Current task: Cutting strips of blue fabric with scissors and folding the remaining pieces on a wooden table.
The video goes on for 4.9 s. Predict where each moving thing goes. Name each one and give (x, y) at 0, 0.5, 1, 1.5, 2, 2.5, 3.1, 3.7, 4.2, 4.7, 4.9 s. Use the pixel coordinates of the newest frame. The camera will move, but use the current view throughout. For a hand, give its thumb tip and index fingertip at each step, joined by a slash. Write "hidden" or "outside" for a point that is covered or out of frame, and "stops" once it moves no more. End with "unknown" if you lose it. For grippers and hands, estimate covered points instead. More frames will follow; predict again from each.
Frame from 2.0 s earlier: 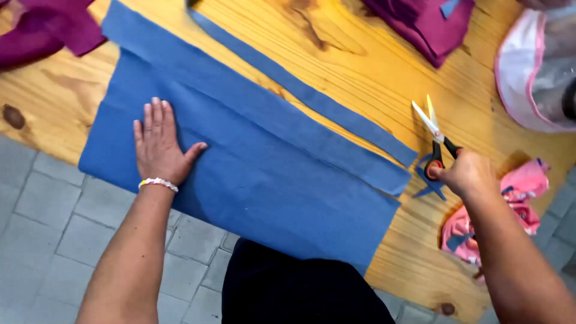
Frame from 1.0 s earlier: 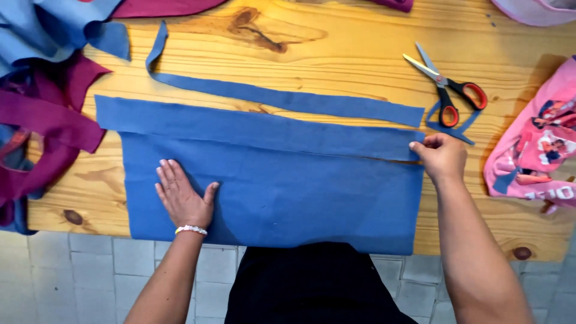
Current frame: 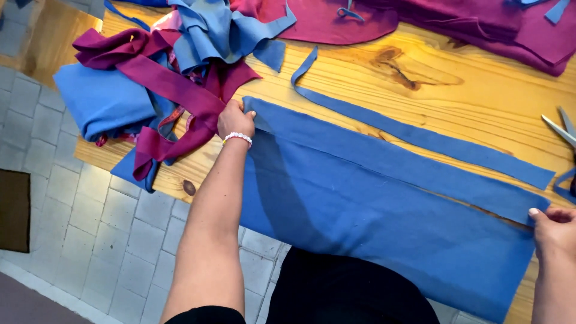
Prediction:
large blue fabric piece: (383, 225) (383, 225) (383, 225) (383, 225) (383, 225) (383, 225) (383, 225) (385, 215) (411, 177) (409, 175) (414, 180)
wide blue fabric strip: (392, 162) (386, 158) (373, 151) (386, 158) (443, 167) outside outside outside stops
left hand: (251, 113)/(244, 115) (244, 118)/(232, 105) (266, 124)/(257, 97) (266, 126)/(262, 116) (385, 201)/(386, 185) (363, 189)/(367, 179) (266, 154)/(250, 129) (252, 137)/(242, 134) (281, 141)/(267, 112) (247, 175)/(242, 179) (263, 180)/(251, 181)
right hand: (533, 204)/(550, 209) (528, 204)/(544, 205) (520, 202)/(539, 205) (526, 212)/(537, 214) (480, 251)/(512, 195) outside outside (544, 259)/(561, 263) (551, 234)/outside (535, 273)/(546, 277) (532, 282)/(538, 277)

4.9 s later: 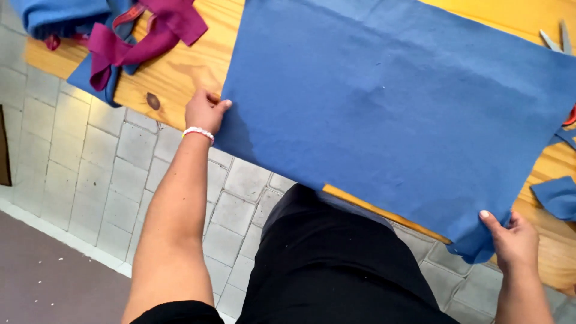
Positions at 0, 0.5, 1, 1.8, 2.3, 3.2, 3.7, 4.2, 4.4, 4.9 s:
large blue fabric piece: (383, 103) (356, 139) (355, 126) (368, 124) (351, 131) (358, 134) (358, 134) (358, 134) (357, 140) (341, 147)
narrow blue fabric strip: (376, 35) (376, 35) (376, 35) (376, 35) (376, 35) (398, 45) (421, 32) (392, 13) stops
left hand: (229, 102)/(216, 102) (208, 150)/(201, 153) (198, 98)/(196, 101) (244, 14)/(244, 11) (297, 47)/(314, 44) (336, 27)/(338, 21) (310, 37)/(312, 12) (282, 13)/outside (268, 95)/(263, 59) (232, 25)/(234, 21)
right hand: (483, 212)/(489, 209) (445, 257)/(463, 270) (488, 197)/(497, 197) (535, 157)/(558, 140) (461, 202)/(441, 195) (514, 110)/(518, 103) (471, 132)/(498, 107) (446, 153)/(464, 147) (414, 223)/(430, 201) (485, 178)/(488, 170)

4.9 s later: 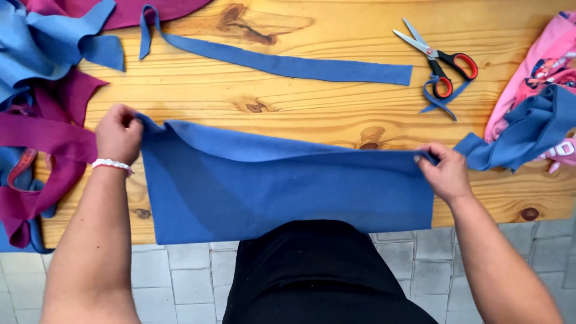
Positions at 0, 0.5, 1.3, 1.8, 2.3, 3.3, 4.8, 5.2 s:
large blue fabric piece: (288, 184) (290, 166) (296, 175) (315, 171) stops
wide blue fabric strip: (527, 131) (527, 131) (527, 131) (527, 131) (509, 128) (395, 125) (370, 101) (309, 111)
wide blue fabric strip: hidden hidden hidden hidden hidden (482, 106) (322, 74) (322, 74)
left hand: (137, 120)/(138, 115) (173, 152)/(141, 131) (204, 196)/(163, 175) (205, 203)/(161, 179) (224, 178)/(200, 153) (388, 87)/(393, 51) (292, 87)/(295, 94) (156, 121)/(147, 121)
right hand: (418, 156)/(417, 150) (427, 152)/(455, 143) (427, 186)/(445, 184) (455, 179)/(468, 178) (535, 134)/(547, 130) (424, 117)/(423, 94) (441, 117)/(446, 111) (472, 128)/(482, 122)

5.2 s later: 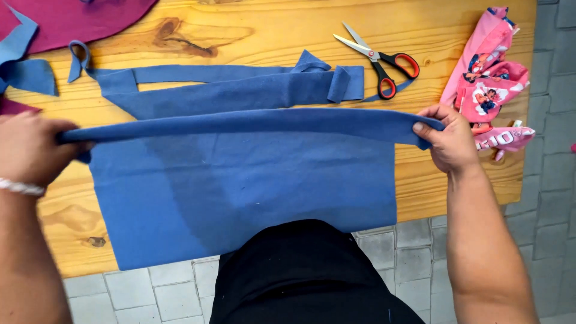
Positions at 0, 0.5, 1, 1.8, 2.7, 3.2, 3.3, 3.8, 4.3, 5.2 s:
wide blue fabric strip: (252, 121) (229, 151) (224, 154) (222, 153) (234, 151) (235, 152) (232, 150) (227, 153) (244, 146) (255, 147)
left hand: (92, 144)/(83, 145) (76, 167)/(75, 155) (74, 162)/(64, 152) (61, 154)/(55, 147) (301, 174)/(310, 131) (324, 187)/(331, 132) (325, 186)/(330, 132) (326, 186)/(333, 133) (309, 177)/(297, 125) (163, 145)/(158, 139)
right hand: (413, 125)/(421, 119) (390, 140)/(395, 138) (385, 135)/(392, 138) (393, 131)/(397, 133) (396, 134)/(398, 133) (395, 134)/(398, 134) (394, 133)/(397, 134) (392, 133)/(395, 133) (349, 136)/(351, 128) (353, 133)/(356, 129)

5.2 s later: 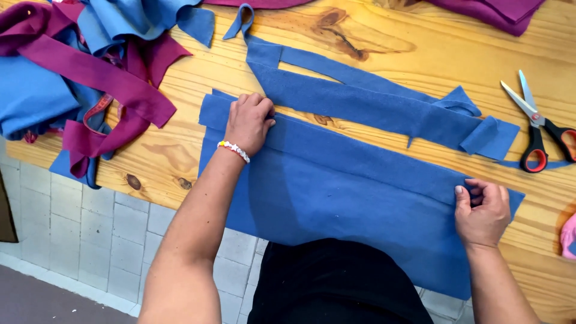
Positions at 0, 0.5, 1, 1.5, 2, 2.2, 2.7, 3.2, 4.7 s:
scissors with red and black handles: (536, 120) (536, 120) (536, 120) (536, 120) (536, 120) (536, 120) (536, 120) (536, 120) (527, 103)
left hand: (271, 123)/(271, 116) (264, 117)/(268, 118) (268, 110)/(267, 114) (262, 114)/(256, 103) (216, 100)/(215, 97) (219, 98)/(215, 93) (205, 95)/(205, 83) (296, 155)/(295, 107) (443, 238)/(476, 192)
right hand: (462, 186)/(469, 183) (460, 186)/(467, 185) (460, 186)/(467, 184) (463, 186)/(469, 184) (466, 187)/(475, 184) (467, 186)/(476, 183) (469, 186)/(477, 183) (409, 189)/(434, 160) (557, 133)/(559, 122)

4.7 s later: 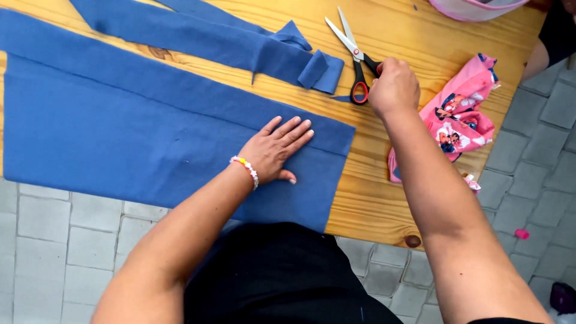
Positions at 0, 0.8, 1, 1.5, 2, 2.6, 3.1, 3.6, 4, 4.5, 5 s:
scissors with red and black handles: (359, 56) (396, 162) (399, 182) (379, 166) (371, 163) (369, 160) (364, 160) (361, 161) (354, 159) stops
left hand: (295, 183)/(313, 133) (326, 211)/(350, 166) (317, 224)/(338, 186) stops
right hand: (379, 80)/(380, 71) (428, 189)/(413, 187) (421, 211)/(423, 190) (399, 197)/(405, 179) (389, 197)/(395, 177) (388, 194)/(399, 176) (383, 193)/(394, 176) (381, 195)/(393, 179) (375, 192)/(387, 178) (373, 187)/(384, 177) (372, 189)/(385, 178)

